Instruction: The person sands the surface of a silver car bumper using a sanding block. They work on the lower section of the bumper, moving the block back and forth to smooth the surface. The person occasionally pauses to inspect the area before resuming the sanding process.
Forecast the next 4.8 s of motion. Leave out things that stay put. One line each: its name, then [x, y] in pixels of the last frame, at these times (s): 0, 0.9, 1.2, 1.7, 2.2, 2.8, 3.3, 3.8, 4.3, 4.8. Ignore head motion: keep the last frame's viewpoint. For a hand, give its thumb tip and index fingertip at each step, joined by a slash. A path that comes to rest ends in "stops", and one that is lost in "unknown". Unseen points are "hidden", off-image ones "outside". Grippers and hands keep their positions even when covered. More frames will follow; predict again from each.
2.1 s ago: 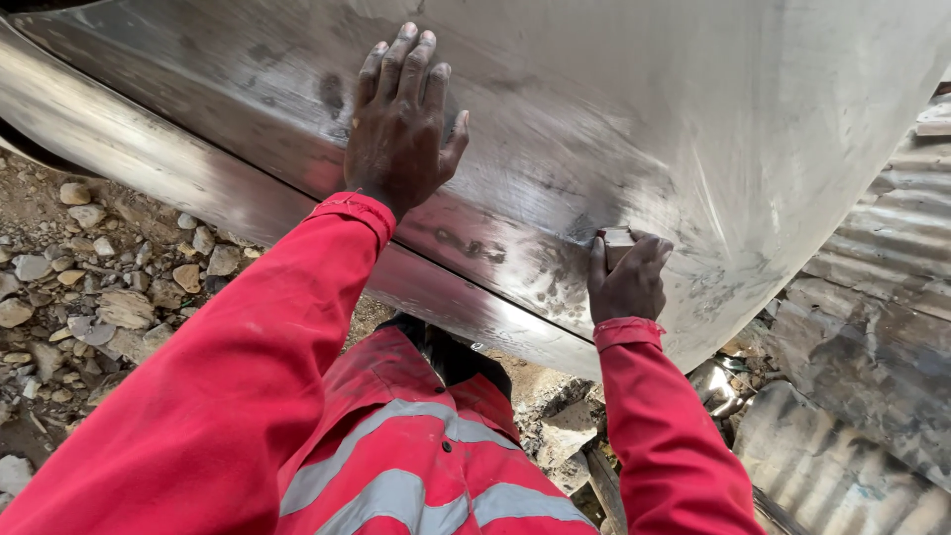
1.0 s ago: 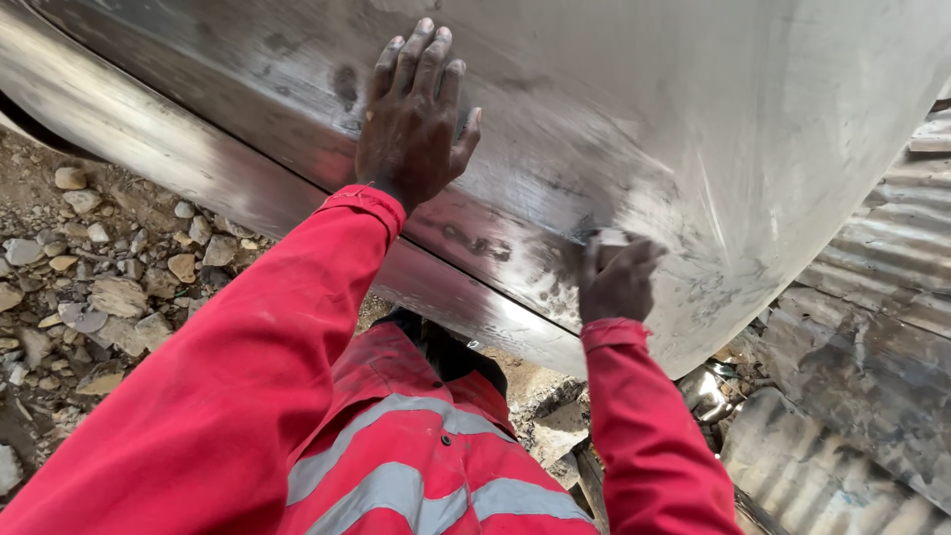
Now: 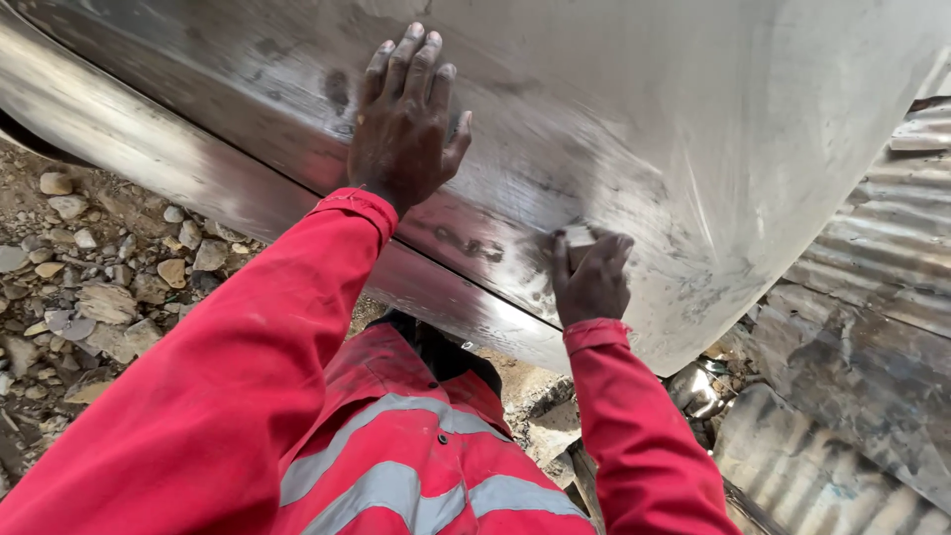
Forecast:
sanding block with sandpaper: [580, 244] [562, 261] [563, 264] [557, 246] [579, 362] [579, 428] [587, 416] [561, 389] [565, 391] [588, 413]
left hand: [467, 109]/[447, 67] [464, 110]/[444, 68] [462, 113]/[442, 70] [461, 109]/[444, 66] [462, 110]/[446, 65] [465, 120]/[449, 68] [583, 410]/[570, 381] [565, 405]/[545, 378] [554, 398]/[547, 373] [595, 404]/[577, 400]
right hand: [561, 238]/[593, 239] [545, 258]/[579, 248] [547, 261]/[578, 250] [540, 244]/[573, 230] [606, 326]/[566, 318] [610, 397]/[573, 391] [609, 405]/[596, 402] [596, 392]/[580, 379] [603, 400]/[617, 408] [634, 492]/[664, 470]

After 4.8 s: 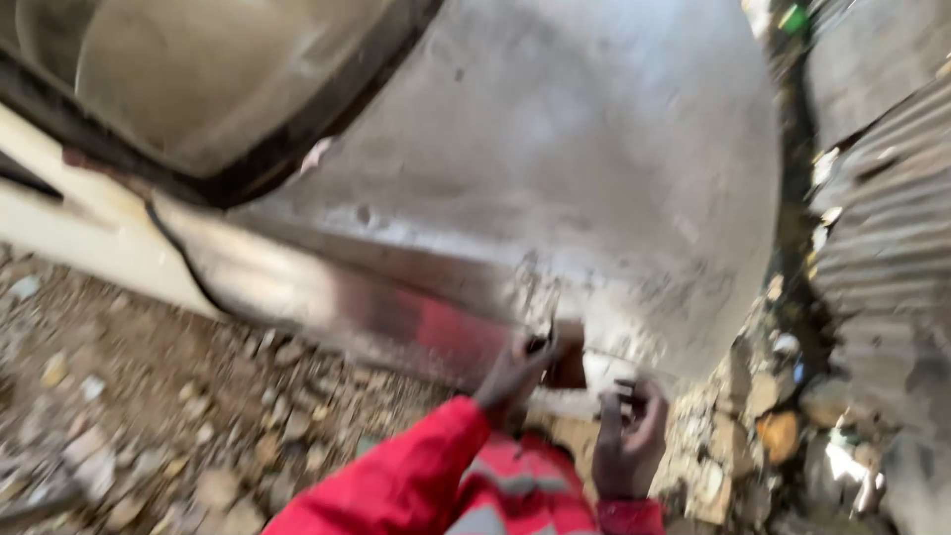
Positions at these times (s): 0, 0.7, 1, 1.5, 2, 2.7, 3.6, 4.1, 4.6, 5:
sanding block with sandpaper: [565, 354] [578, 324] [572, 320] [567, 319] [559, 329] [543, 345] [541, 344] [543, 354] [539, 353] [539, 347]
left hand: [563, 341]/[556, 350] [574, 315]/[574, 315] [569, 312]/[567, 310] [562, 312]/[562, 314] [555, 322]/[556, 321] [542, 336]/[539, 338] [541, 334]/[537, 334] [543, 345]/[538, 345] [539, 345]/[531, 343] [536, 340]/[537, 337]
right hand: [612, 393]/[636, 377] [498, 418]/[509, 406] [461, 472]/[468, 461] [460, 473]/[476, 443] [456, 481]/[471, 482] [442, 484]/[463, 492] [450, 463]/[464, 485] [449, 464]/[453, 476] [444, 467]/[465, 492] [463, 449]/[463, 449]

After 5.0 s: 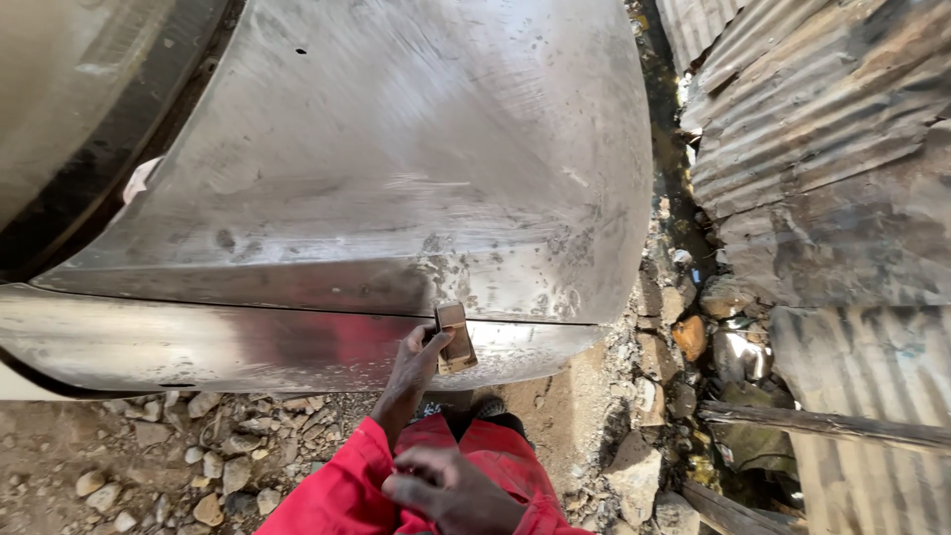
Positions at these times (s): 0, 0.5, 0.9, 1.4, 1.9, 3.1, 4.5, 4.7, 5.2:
sanding block with sandpaper: [455, 337] [405, 314] [461, 344] [491, 385] [501, 401] [511, 415] [504, 400] [507, 400] [520, 412]
left hand: [449, 332]/[452, 327] [403, 303]/[415, 331] [473, 352]/[472, 335] [506, 399]/[501, 377] [498, 389]/[498, 387] [440, 338]/[467, 338] [485, 383]/[484, 367] [492, 383]/[488, 364] [509, 382]/[507, 367]
right hand: [392, 477]/[394, 474] [545, 434]/[551, 458] [536, 411]/[525, 419] [513, 383]/[507, 371] [520, 387]/[508, 376] [522, 385]/[511, 395] [482, 405]/[489, 398] [492, 406]/[498, 400] [523, 388]/[509, 393]

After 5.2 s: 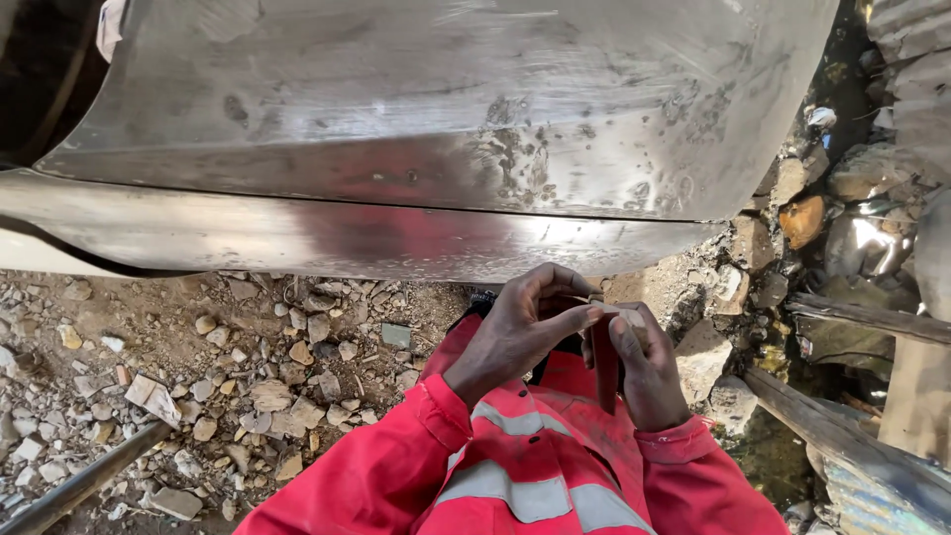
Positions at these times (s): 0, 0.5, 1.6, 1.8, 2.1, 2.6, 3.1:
sanding block with sandpaper: [609, 349] [593, 374] [590, 365] [590, 362] [583, 354] [585, 353] [592, 355]
left hand: [601, 315]/[598, 294] [597, 336]/[594, 325] [587, 318]/[590, 316] [590, 313]/[593, 313] [580, 302]/[587, 302] stops
right hand: [615, 318]/[595, 318] [618, 332]/[594, 331] [599, 308]/[581, 316] [598, 307]/[581, 320] [597, 305]/[574, 307] [593, 302]/[575, 306] [599, 300]/[582, 299]

